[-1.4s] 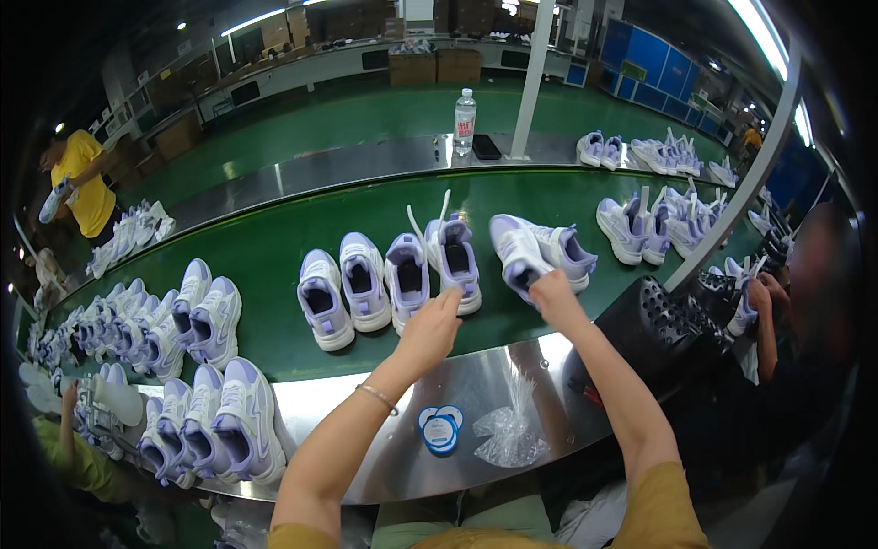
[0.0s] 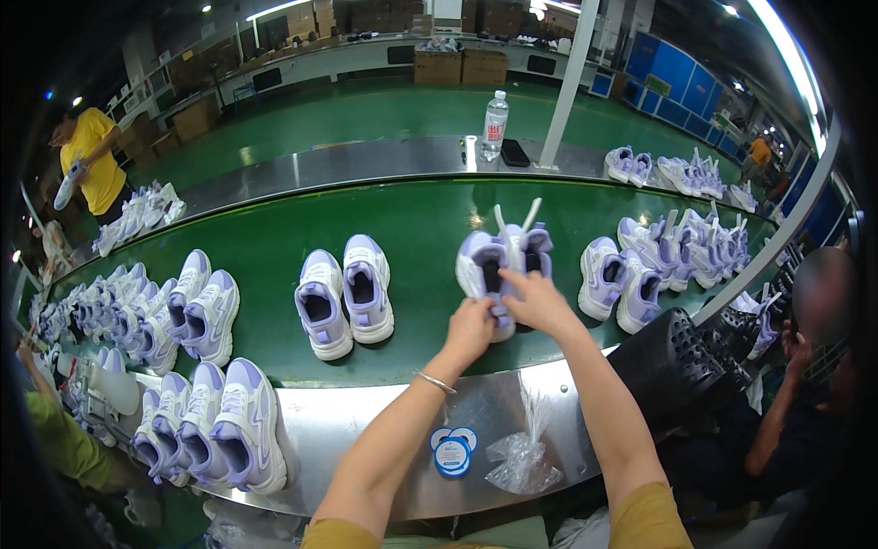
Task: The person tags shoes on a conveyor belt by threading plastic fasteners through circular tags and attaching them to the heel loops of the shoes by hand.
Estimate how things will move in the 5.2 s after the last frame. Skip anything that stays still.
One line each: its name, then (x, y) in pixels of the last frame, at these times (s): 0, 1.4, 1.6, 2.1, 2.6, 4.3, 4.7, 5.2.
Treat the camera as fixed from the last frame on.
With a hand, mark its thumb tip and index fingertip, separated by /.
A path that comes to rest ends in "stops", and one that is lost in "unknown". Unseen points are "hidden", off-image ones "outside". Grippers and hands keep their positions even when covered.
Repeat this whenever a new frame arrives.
white and purple sneaker: (322, 305) (452, 314) (430, 322) stops
white and purple sneaker: (366, 288) (501, 324) (475, 318) stops
white and purple sneaker: (483, 276) (529, 305) stops
white and purple sneaker: (528, 261) (570, 291) stops
round blue and white tag: (451, 454) (451, 454) (451, 454) (451, 454) (462, 453) (459, 475) (477, 404) hidden
thin clear plastic fastener: hidden hidden (540, 399) (579, 395) (518, 447) (451, 451) (445, 378) (433, 358)
left hand: (490, 321)/(493, 308) (495, 360)/(487, 342) (543, 479)/(548, 455) (529, 483)/(541, 457) (461, 450)/(451, 430) (448, 455)/(447, 453) (418, 383)/(414, 378) (416, 358)/(416, 353)
right hand: (510, 297)/(507, 274) (534, 387)/(535, 384) (539, 401)/(539, 396) (586, 397)/(574, 397) (518, 454)/(521, 439) (460, 461)/(461, 454) (473, 392)/(472, 395) (453, 357)/(455, 358)

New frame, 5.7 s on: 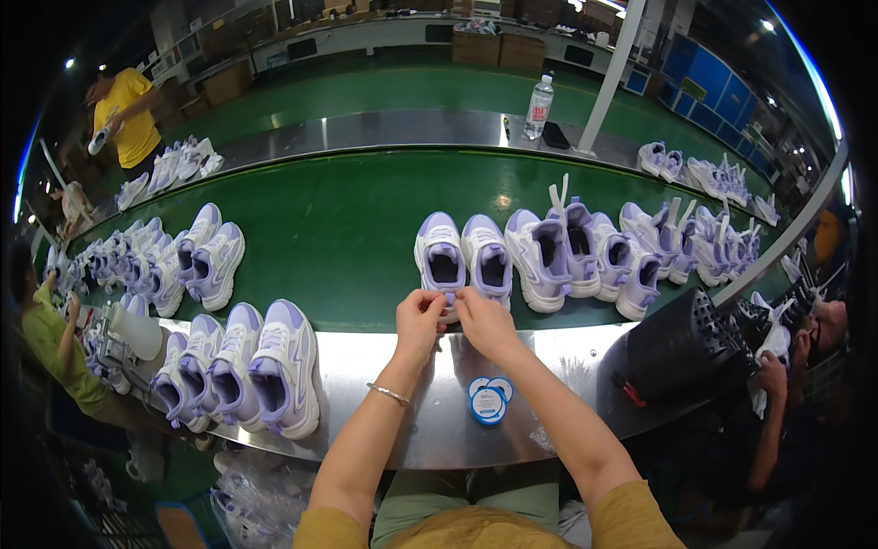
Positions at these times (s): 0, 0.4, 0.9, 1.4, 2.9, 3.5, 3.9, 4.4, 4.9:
white and purple sneaker: (439, 259) (439, 259) (439, 259) (439, 259) (355, 249) (308, 280) stops
white and purple sneaker: (487, 261) (487, 261) (487, 261) (487, 261) (394, 242) (350, 264) stops
white and purple sneaker: (538, 259) (538, 259) (538, 259) (538, 259) (454, 256) (435, 262) (421, 304) (425, 353) (410, 367)
white and purple sneaker: (578, 250) (578, 250) (578, 250) (578, 250) (514, 256) (517, 266) stops
thin clear plastic fastener: (450, 299) (450, 286) (441, 290) (415, 291) hidden hidden hidden hidden hidden
left hand: (442, 297)/(442, 299) (453, 298)/(454, 301) (436, 297)/(437, 301) (416, 302)/(418, 280) (379, 274)/(365, 261) (429, 275)/(419, 269) (438, 334)/(414, 303) (429, 360)/(416, 329) (398, 406)/(390, 361)
right hand: (461, 304)/(461, 298) (457, 287)/(455, 282) (447, 288)/(446, 289) (423, 294)/(417, 295) (444, 291)/(464, 281) (487, 282)/(491, 261) (456, 301)/(439, 270) (444, 383)/(433, 372) (453, 386)/(447, 365)

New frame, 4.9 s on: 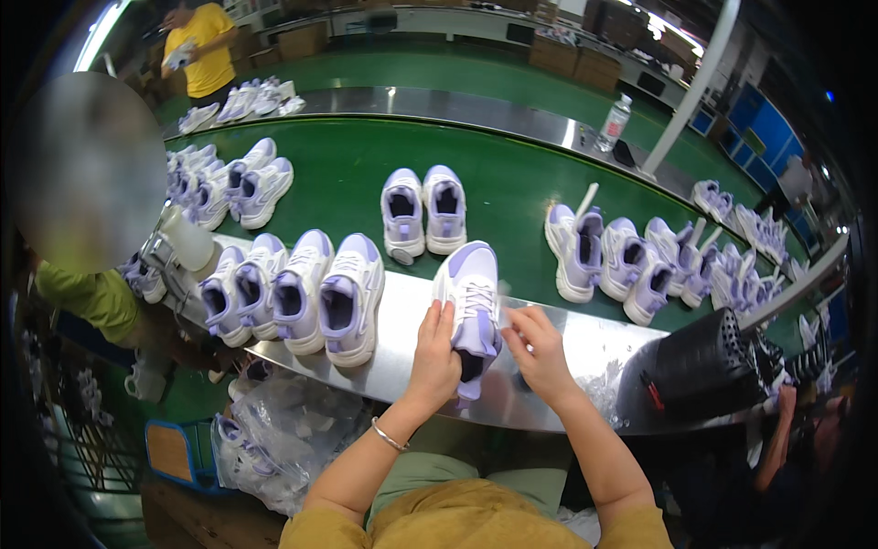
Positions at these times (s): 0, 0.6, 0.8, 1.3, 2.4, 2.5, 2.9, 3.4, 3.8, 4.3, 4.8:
white and purple sneaker: (468, 313) (478, 316) (480, 319) (483, 322) (425, 297) (421, 301) (431, 299) stops
white and purple sneaker: (573, 253) (573, 253) (573, 253) (573, 253) (555, 271) (522, 317) (487, 370) (490, 369) (500, 367) (511, 381) (490, 372)
left hand: (445, 351)/(448, 306) (471, 371)/(463, 320) (482, 375)/(446, 325) (478, 380)/(470, 362) (405, 303)/(395, 305) (403, 307)/(391, 304) (471, 383)/(458, 353) (473, 379)/(470, 354) (473, 395)/(471, 344) (485, 389)/(494, 378) (430, 377)/(437, 365)
right hand: (507, 335)/(506, 314) (504, 357)/(491, 334) (508, 364)/(492, 342) (516, 365)/(493, 350) (556, 302)/(563, 291) (516, 372)/(524, 361) (511, 376)/(535, 345) (486, 369)/(487, 357) (493, 400)/(484, 374) (521, 324)/(515, 301) (513, 399)/(507, 384)

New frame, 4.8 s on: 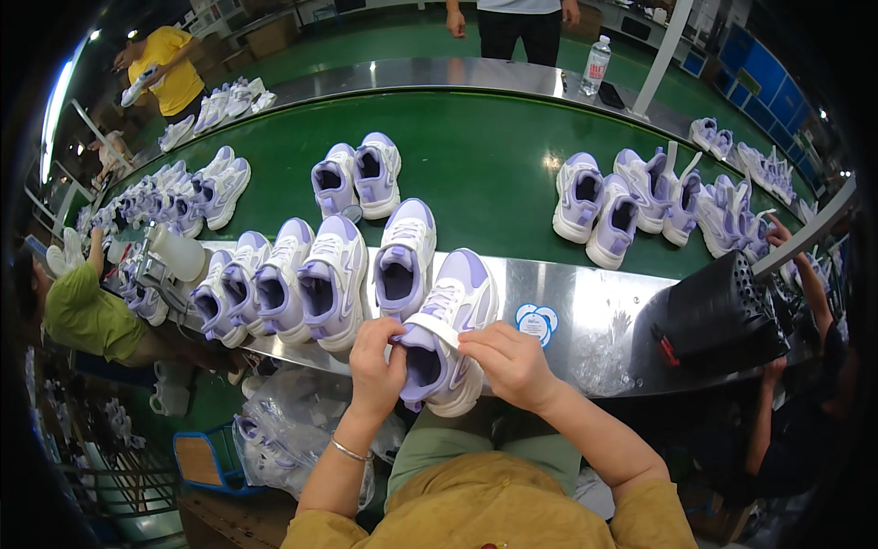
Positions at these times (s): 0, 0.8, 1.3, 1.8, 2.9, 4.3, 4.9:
white and purple sneaker: (405, 261) (405, 261) (457, 183) (444, 186) stops
white and purple sneaker: (446, 334) (467, 332) (509, 198) (493, 189) stops
round blue and white tag: (535, 328) (535, 328) (535, 328) (535, 328) (535, 328) (553, 326) (568, 326)
thin clear plastic fastener: hidden hidden hidden hidden (649, 247) (558, 316) (574, 314)
left hand: (396, 344)/(398, 331) (411, 321)/(403, 294) (474, 212)/(469, 204) (504, 278)/(507, 259) (608, 357)/(621, 338) (555, 327)/(541, 334) (571, 332)/(560, 336)
right hand: (480, 360)/(469, 345) (455, 396)/(467, 384) (523, 221)/(523, 211) (629, 306)/(636, 309) (670, 235)/(663, 234) (566, 316)/(569, 317) (580, 318)/(580, 314)

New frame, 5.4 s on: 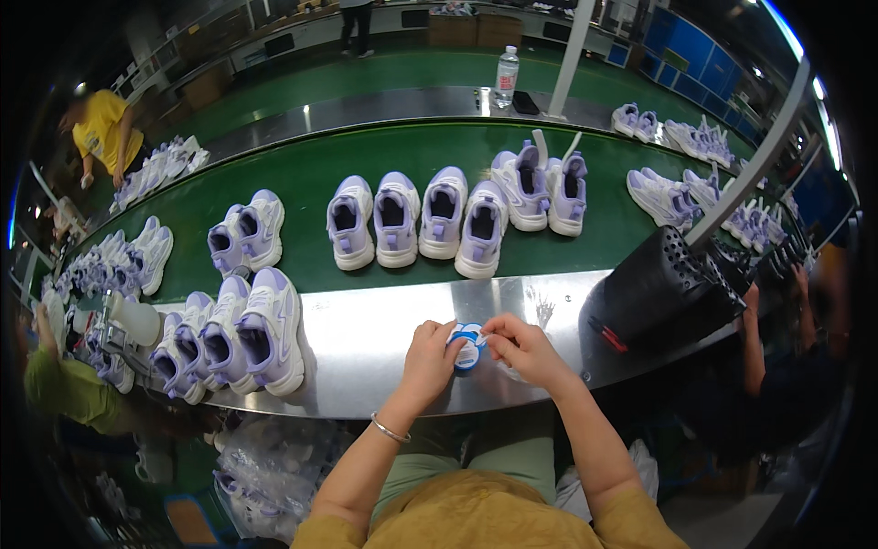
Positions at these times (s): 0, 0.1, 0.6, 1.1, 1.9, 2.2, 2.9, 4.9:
white and purple sneaker: (443, 213) (443, 213) (443, 213) (443, 213) (443, 213) (443, 213) (443, 213) (414, 208)
white and purple sneaker: (481, 231) (481, 231) (481, 231) (481, 231) (481, 231) (481, 231) (481, 231) (459, 216)
white and purple sneaker: (520, 188) (520, 188) (520, 188) (520, 188) (520, 188) (520, 188) (520, 188) (593, 205)
white and purple sneaker: (567, 194) (567, 194) (567, 194) (567, 194) (567, 194) (567, 194) (567, 194) (628, 196)
round blue and white tag: (465, 343) (463, 345) (370, 321) hidden hidden hidden hidden (301, 264)
thin clear plastic fastener: (475, 334) (468, 334) (370, 317) (359, 253) (327, 248) (324, 230) (311, 237) hidden
left hand: (459, 338)/(454, 329) (459, 332)/(454, 327) (362, 315)/(365, 323) (341, 251)/(344, 249) (312, 249)/(314, 249) (325, 241)/(329, 241) (303, 242)/(307, 243) (441, 241)/(441, 214)
right hand: (491, 342)/(485, 337) (481, 346)/(477, 338) (381, 327)/(380, 319) (374, 258)/(378, 259) (341, 255)/(341, 249) (325, 232)/(325, 225) (312, 228)/(313, 232) (607, 225)/(602, 216)

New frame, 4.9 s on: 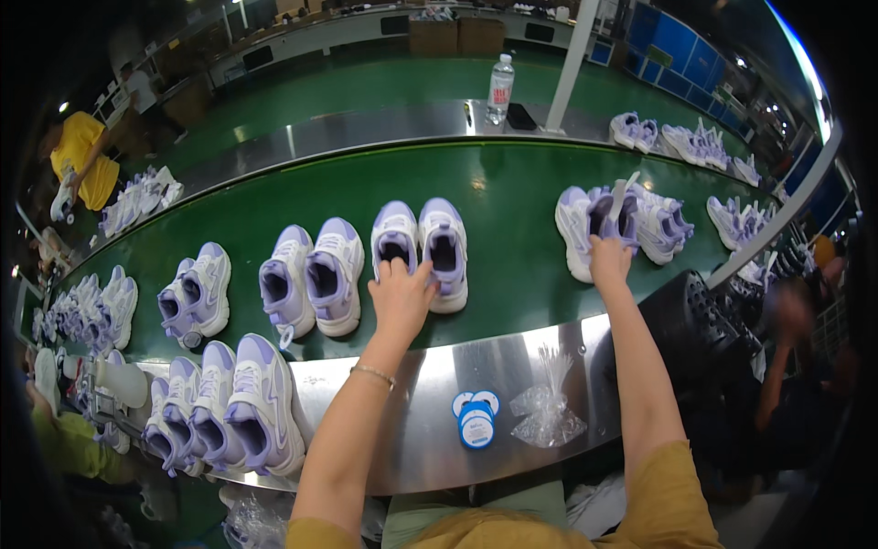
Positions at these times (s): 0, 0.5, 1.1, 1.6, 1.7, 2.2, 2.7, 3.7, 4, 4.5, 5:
white and purple sneaker: (395, 247) (415, 254) (407, 261) stops
white and purple sneaker: (443, 254) (464, 250) (451, 245) stops
round blue and white tag: (476, 430) (476, 430) (476, 430) (476, 430) (476, 430) (496, 414) (505, 407) (498, 421) (472, 392) hidden hidden
thin clear plastic fastener: hidden hidden (571, 350) (600, 327) (612, 312) (583, 366) (515, 407) (498, 411) (466, 379) (447, 315) (425, 296)
left hand: (430, 292)/(427, 264) (455, 301)/(456, 271) (565, 409)/(568, 382) (568, 412)/(570, 386) (570, 411)/(572, 385) (503, 425)/(498, 403) (507, 424)/(497, 420) (493, 416)/(494, 411) (463, 386)/(465, 387) (431, 323)/(431, 316) (418, 298)/(420, 297)
right hand: (597, 254)/(591, 244) (544, 351)/(558, 346) (573, 342)/(572, 344) (603, 315)/(599, 320) (620, 299)/(617, 303) (584, 368)/(583, 364) (521, 419)/(521, 412) (510, 416)/(511, 416) (478, 393)/(472, 380) (467, 323)/(467, 323) (439, 299)/(439, 297)

